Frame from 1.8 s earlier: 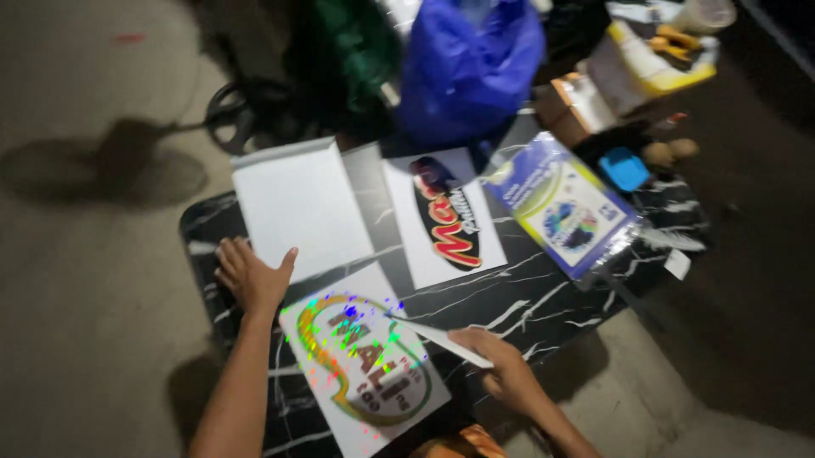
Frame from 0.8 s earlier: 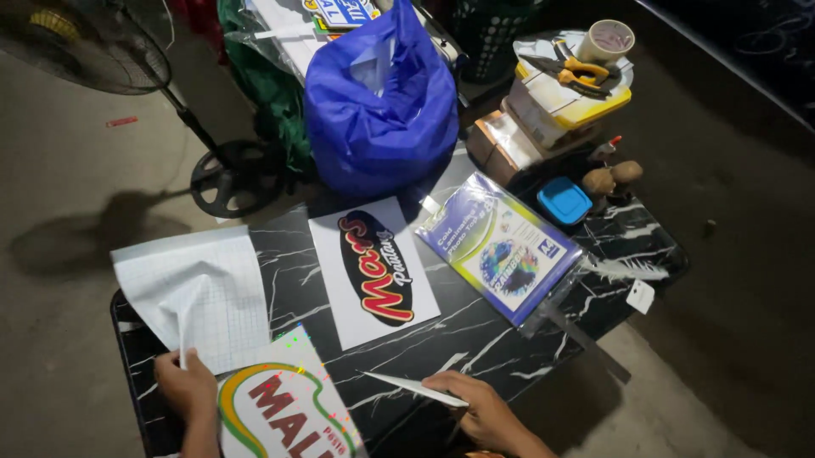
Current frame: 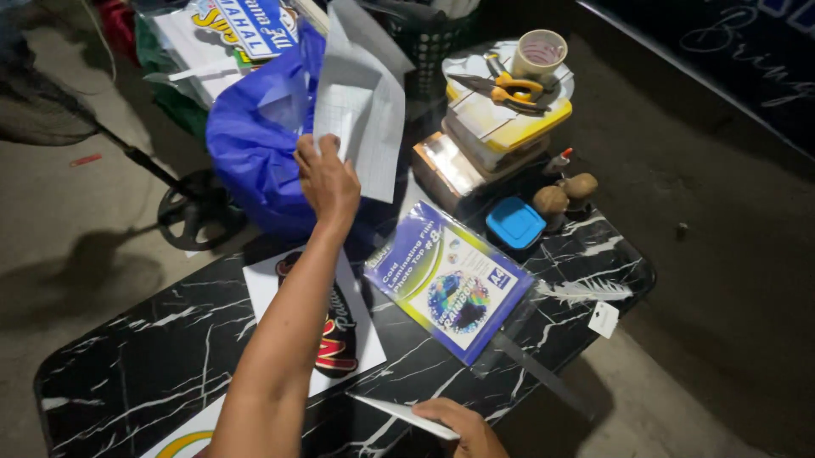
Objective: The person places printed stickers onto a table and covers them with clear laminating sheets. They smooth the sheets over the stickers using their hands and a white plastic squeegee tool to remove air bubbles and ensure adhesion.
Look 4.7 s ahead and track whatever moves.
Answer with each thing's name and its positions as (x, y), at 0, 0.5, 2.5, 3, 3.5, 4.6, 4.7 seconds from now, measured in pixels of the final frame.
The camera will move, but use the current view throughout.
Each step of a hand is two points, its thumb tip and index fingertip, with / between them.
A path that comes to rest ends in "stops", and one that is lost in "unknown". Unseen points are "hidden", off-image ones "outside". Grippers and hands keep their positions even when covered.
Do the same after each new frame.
white plastic squeegee: (405, 415) (401, 412) (189, 397) (233, 395) (316, 384) (378, 379) (379, 378)
laminated MALI sticker sheet: (191, 440) (191, 440) (191, 440) (191, 440) (191, 440) outside outside
left hand: (349, 163)/(334, 140) (331, 227)/(319, 196) outside unknown
right hand: (429, 432)/(419, 409) (427, 430)/(411, 406) (208, 410)/(191, 391) (274, 413)/(245, 397) (331, 405)/(336, 396) (389, 379)/(392, 368) (390, 377)/(394, 364)

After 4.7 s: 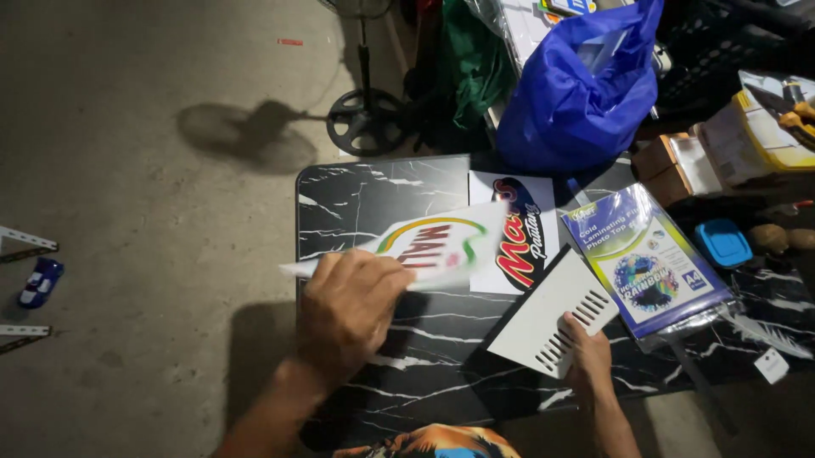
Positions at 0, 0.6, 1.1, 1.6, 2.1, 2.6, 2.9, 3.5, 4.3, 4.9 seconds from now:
white plastic squeegee: (550, 316) (526, 330) (490, 330) (432, 339) (474, 319) (543, 326) (570, 324) (447, 344) (407, 247) (409, 265)
laminated MALI sticker sheet: (420, 248) (399, 340) (398, 337) (400, 337) (396, 335) (414, 333) (415, 318) (408, 276) (414, 285) (412, 284)
left hand: (397, 286)/(403, 275) (332, 352)/(335, 337) (342, 347)/(330, 328) (359, 369)/(346, 328) (355, 366)/(341, 326) (347, 364)/(340, 350) (343, 296)/(349, 281) (403, 388)/(398, 354) (408, 394)/(403, 364) (417, 394)/(406, 358)
right hand: (569, 317)/(567, 310) (540, 327)/(542, 332) (498, 321)/(500, 321) (432, 327)/(445, 332) (478, 304)/(492, 306) (550, 320)/(555, 319) (579, 328)/(584, 322) (477, 368)/(444, 338) (401, 276)/(400, 247) (406, 304)/(399, 265)

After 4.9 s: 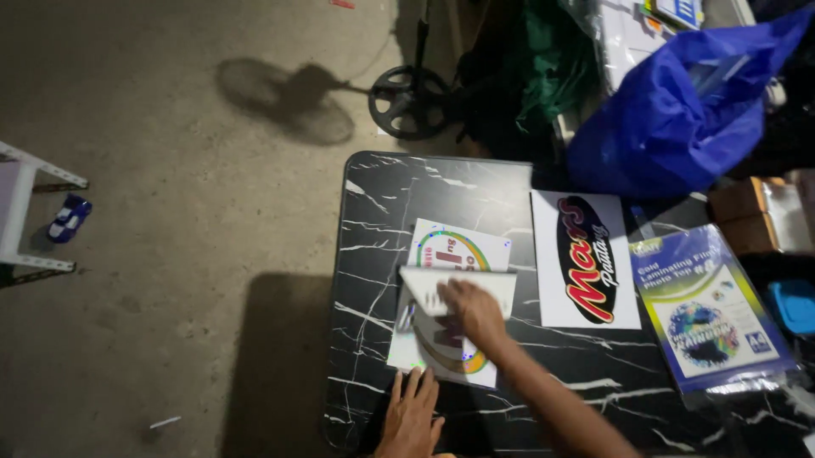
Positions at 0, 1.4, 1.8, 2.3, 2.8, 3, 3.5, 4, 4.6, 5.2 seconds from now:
white plastic squeegee: (453, 288) (587, 426) stops
laminated MALI sticker sheet: (450, 305) (460, 312) (496, 344) (659, 366) (677, 357) (669, 342) (669, 347) (656, 352) (580, 327) (673, 306)
cold laminating film pack: (708, 307) (708, 307) (708, 307) (708, 307) (708, 307) (708, 307) (708, 307) (810, 316) outside outside
left hand: (442, 425)/(435, 384) (466, 388)/(476, 375) (460, 440)/(473, 432) (505, 411)/(520, 390) (521, 408)/(527, 390) (523, 409)/(526, 390) (578, 405)/(571, 396) (612, 365)/(613, 349) (546, 355)/(543, 337) (693, 342)/(682, 324)
right hand: (443, 327)/(441, 285) (538, 392)/(521, 372) (551, 387)/(544, 368) (711, 428)/(708, 413) (770, 388)/(759, 375) (760, 366)/(753, 353) (756, 365)/(739, 355) (778, 372)/(777, 363) outside outside

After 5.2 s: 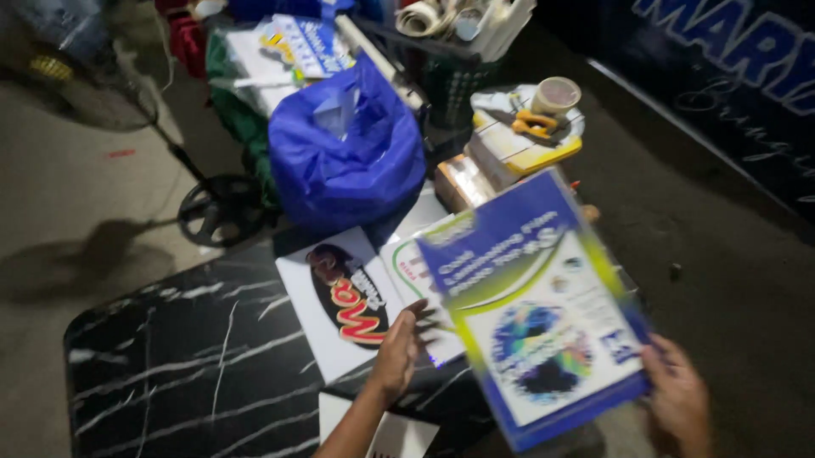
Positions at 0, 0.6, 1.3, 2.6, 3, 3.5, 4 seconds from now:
cold laminating film pack: (537, 308) (308, 421) (196, 426) outside outside outside outside
holographic laminating sheet with grid backing: hidden hidden hidden hidden hidden outside (276, 361)
left hand: (415, 320)/(418, 304) (234, 442)/(250, 427) outside outside outside outside outside
right hand: (651, 351)/(647, 340) (405, 345)/(396, 344) (200, 399)/(188, 335) outside outside outside (376, 374)/(383, 356)

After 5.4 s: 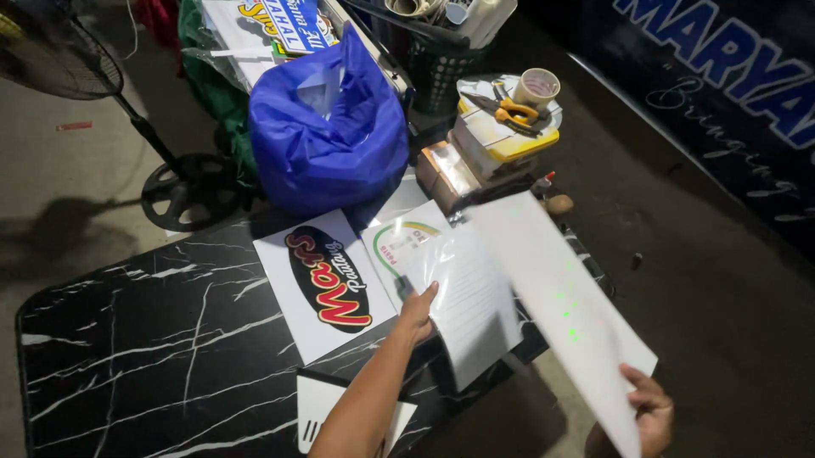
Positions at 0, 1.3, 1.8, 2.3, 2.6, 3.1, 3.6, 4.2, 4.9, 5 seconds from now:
cold laminating film pack: (465, 303) (451, 319) stops
holographic laminating sheet with grid backing: (567, 312) (167, 424) (138, 447) (131, 454) outside (131, 451) (139, 452) outside (158, 438) (161, 440)
left hand: (438, 283)/(443, 278) outside outside outside outside outside outside outside (246, 424)/(237, 427) (250, 427)/(239, 422)
right hand: (621, 397)/(635, 394) outside outside outside outside outside outside outside (255, 423)/(259, 414) (254, 424)/(261, 416)

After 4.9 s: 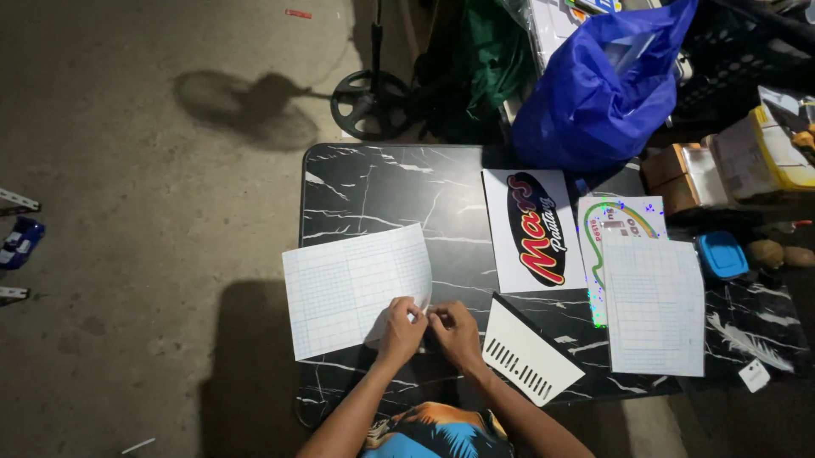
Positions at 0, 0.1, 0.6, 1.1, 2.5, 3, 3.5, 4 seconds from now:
left hand: (423, 313)/(415, 312) (423, 317)/(414, 309) (419, 318)/(413, 318) (420, 311)/(411, 312) (421, 280)/(415, 281) (412, 282)/(409, 286) (410, 282)/(408, 272) (403, 286)/(405, 269)
right hand: (432, 315)/(436, 310) (429, 316)/(435, 312) (431, 324)/(430, 313) (424, 312)/(426, 298) (428, 300)/(423, 273) (427, 301)/(423, 273) (433, 301)/(430, 273) (433, 302)/(430, 276)

